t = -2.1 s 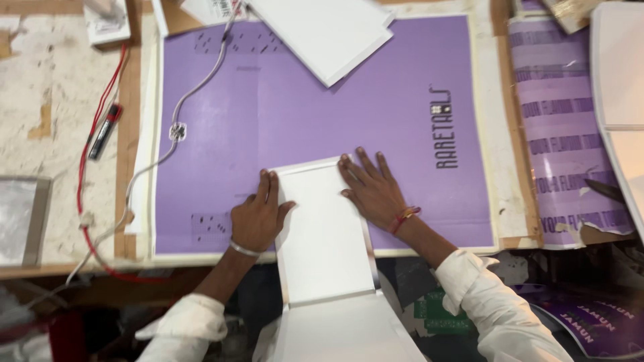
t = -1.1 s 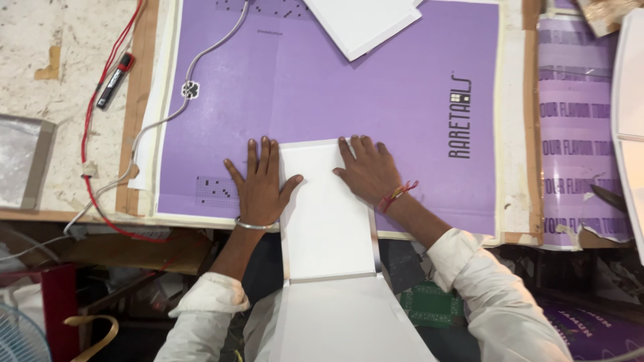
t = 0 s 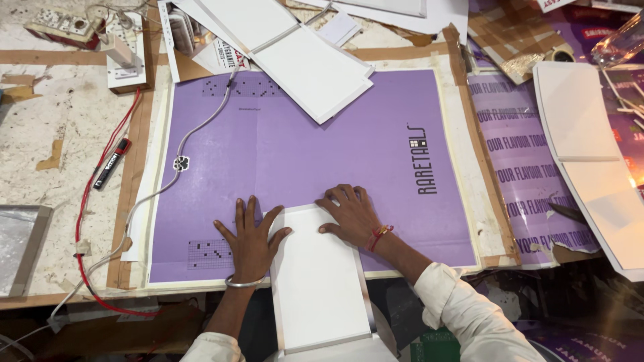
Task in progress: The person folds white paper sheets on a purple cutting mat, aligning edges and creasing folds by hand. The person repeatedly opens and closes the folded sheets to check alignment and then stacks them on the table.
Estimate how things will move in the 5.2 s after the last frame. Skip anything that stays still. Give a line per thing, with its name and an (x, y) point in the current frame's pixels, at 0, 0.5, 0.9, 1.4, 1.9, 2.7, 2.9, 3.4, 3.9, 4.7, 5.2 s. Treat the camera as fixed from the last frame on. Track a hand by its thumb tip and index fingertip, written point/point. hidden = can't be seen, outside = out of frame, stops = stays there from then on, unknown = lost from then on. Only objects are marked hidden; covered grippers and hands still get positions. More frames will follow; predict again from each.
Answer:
white two-panel WALCAST folder cover: (325, 337) (322, 335) (320, 344) (321, 337) (319, 361) (320, 212) (321, 203) (307, 268) (321, 337) (329, 335) (318, 280)
left hand: (290, 230)/(279, 207) (287, 224)/(279, 207) (299, 233)/(286, 208) (297, 226)/(289, 212) outside/(281, 360) (253, 220)/(248, 213) (275, 243)/(251, 230) (297, 331)/(307, 309) (257, 232)/(253, 227) (267, 228)/(254, 215) (271, 230)/(251, 209)
right hand: (318, 231)/(317, 200) (314, 228)/(313, 201) (314, 235)/(311, 205) (313, 225)/(311, 209) (317, 233)/(317, 209) (464, 218)/(463, 216) (449, 258)/(452, 245) (415, 217)/(410, 212) (339, 219)/(336, 213) (336, 220)/(339, 194) (333, 221)/(334, 183)

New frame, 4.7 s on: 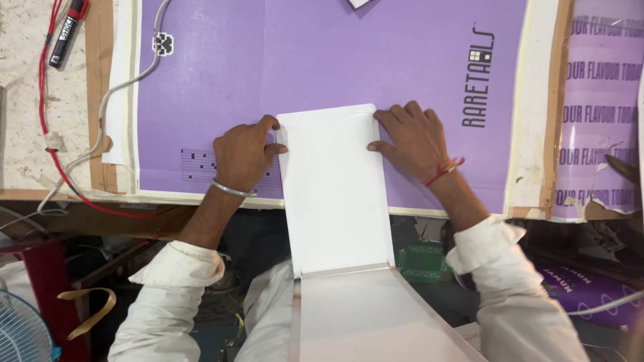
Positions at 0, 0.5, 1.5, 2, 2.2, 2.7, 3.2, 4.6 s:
white two-panel WALCAST folder cover: (345, 269) (341, 214) (343, 226) (342, 234) (341, 240) (339, 231) (407, 39) hidden
white two-panel WALCAST folder cover: outside outside outside outside outside outside outside (431, 174)
left hand: (287, 147)/(272, 128) (292, 150)/(269, 122) (292, 182)/(289, 159) (321, 181)/(321, 147) (319, 194)/(319, 163) (282, 244)/(285, 231) (358, 126)/(351, 95) (336, 141)/(352, 116)
right hand: (370, 148)/(379, 116) (367, 151)/(377, 102) (367, 193)/(370, 156) (364, 182)/(361, 156) (365, 198)/(362, 169) (369, 244)/(369, 223) (525, 236)/(546, 226) (418, 176)/(452, 118)

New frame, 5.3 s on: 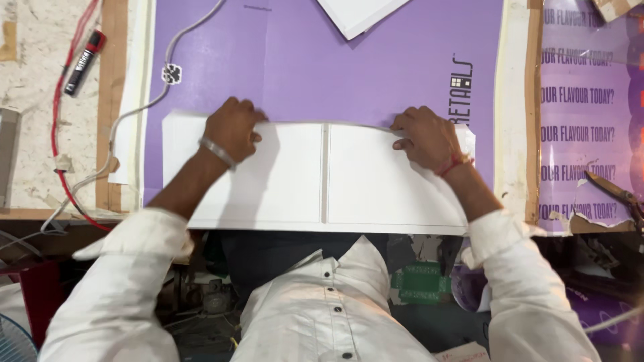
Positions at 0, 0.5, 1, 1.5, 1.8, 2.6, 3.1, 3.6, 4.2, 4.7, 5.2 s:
white two-panel WALCAST folder cover: (325, 173) (325, 184) (323, 180) (327, 187) (333, 192) (325, 188) (323, 191) (321, 201) (336, 178) (335, 180) (316, 181)
left hand: (258, 137)/(263, 119) (251, 186)/(229, 127) (294, 174)/(298, 117) (338, 176)/(334, 128) (353, 185)/(360, 147) (422, 194)/(421, 138) (240, 162)/(190, 132) (311, 277)/(311, 272) (265, 263)/(227, 212) (274, 155)/(275, 125) (260, 146)/(259, 124)
right hand: (394, 146)/(396, 129) (396, 187)/(392, 140) (381, 193)/(371, 131) (378, 198)/(381, 135) (381, 200)/(392, 133) (432, 187)/(433, 140) (426, 188)/(428, 142) (343, 167)/(337, 129) (403, 87)/(413, 45) (349, 267)/(350, 262) (389, 176)/(393, 134)

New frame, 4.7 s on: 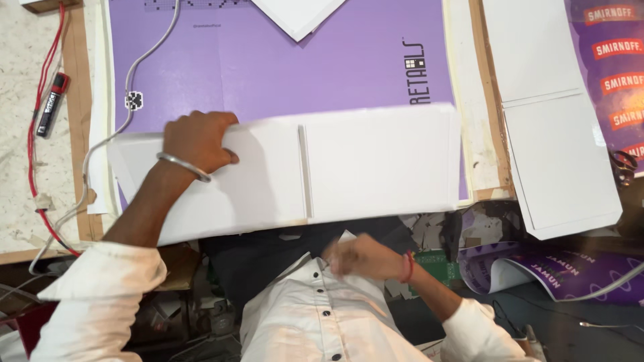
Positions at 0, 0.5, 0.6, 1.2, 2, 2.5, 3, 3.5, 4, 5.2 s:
white two-panel WALCAST folder cover: (305, 171) (289, 177) (291, 173) (290, 203) (291, 210) (281, 209) (282, 202) (280, 207) (283, 202) (304, 227)
left hand: (239, 158)/(234, 129) (227, 154)/(223, 132) (225, 153)/(221, 136) (219, 226)/(181, 179) (287, 199)/(281, 164) (341, 203)/(333, 162) (352, 202)/(336, 146) (321, 182)/(288, 144) (285, 207)/(259, 178) (285, 275)/(280, 262)
right hand: (336, 253)/(336, 248) (357, 157)/(353, 117) (357, 152)/(354, 117) (359, 199)/(345, 150) (357, 205)/(334, 156) (351, 198)/(341, 149) (388, 190)/(387, 136) (385, 186)/(381, 142) (387, 184)/(383, 137) (416, 214)/(391, 197)

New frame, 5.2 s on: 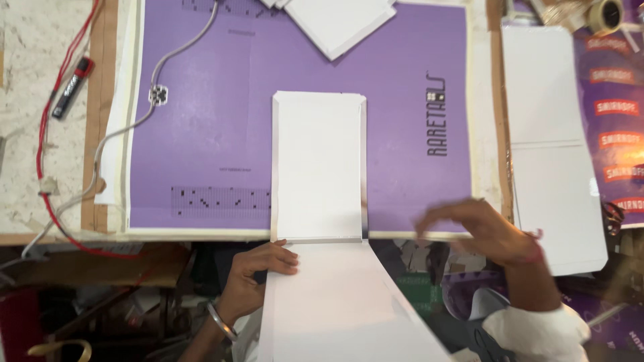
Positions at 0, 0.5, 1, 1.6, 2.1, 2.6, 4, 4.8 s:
white two-panel WALCAST folder cover: (322, 241) (313, 267) (308, 266) (308, 266) (308, 272) (306, 269) (307, 282) (300, 288)
left hand: (296, 287)/(294, 274) (247, 219)/(250, 200) (262, 162)/(252, 131) (263, 163)/(253, 128) (262, 169)/(256, 131) (274, 147)/(265, 129) (272, 180)/(246, 144) (259, 333)/(277, 312)
right hand: (441, 244)/(415, 224) (342, 164)/(344, 143) (339, 164)/(346, 128) (341, 164)/(349, 128) (342, 167)/(349, 131) (336, 158)/(338, 109) (321, 180)/(327, 148) (340, 157)/(342, 152)

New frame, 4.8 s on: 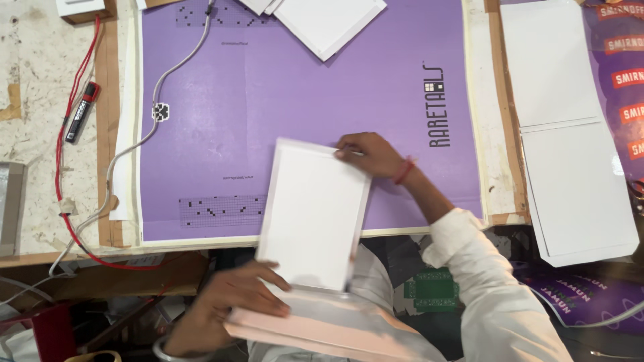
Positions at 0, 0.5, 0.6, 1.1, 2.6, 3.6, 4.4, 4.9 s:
white two-panel WALCAST folder cover: (305, 287) (328, 135) (330, 130) (308, 207) (313, 264) (318, 288) (314, 240) (319, 244)
left hand: (264, 333)/(281, 312) (212, 158)/(204, 152) (258, 183)/(232, 168) (292, 262)/(305, 256) (261, 160)/(247, 134) (278, 167)/(271, 152) (306, 220)/(288, 180) (303, 211)/(298, 177)
right hand: (337, 152)/(339, 148) (468, 181)/(468, 186) (449, 201)/(448, 200) (436, 193)/(425, 197) (335, 148)/(341, 122) (334, 162)/(335, 136) (337, 190)/(333, 172) (330, 201)/(325, 174)

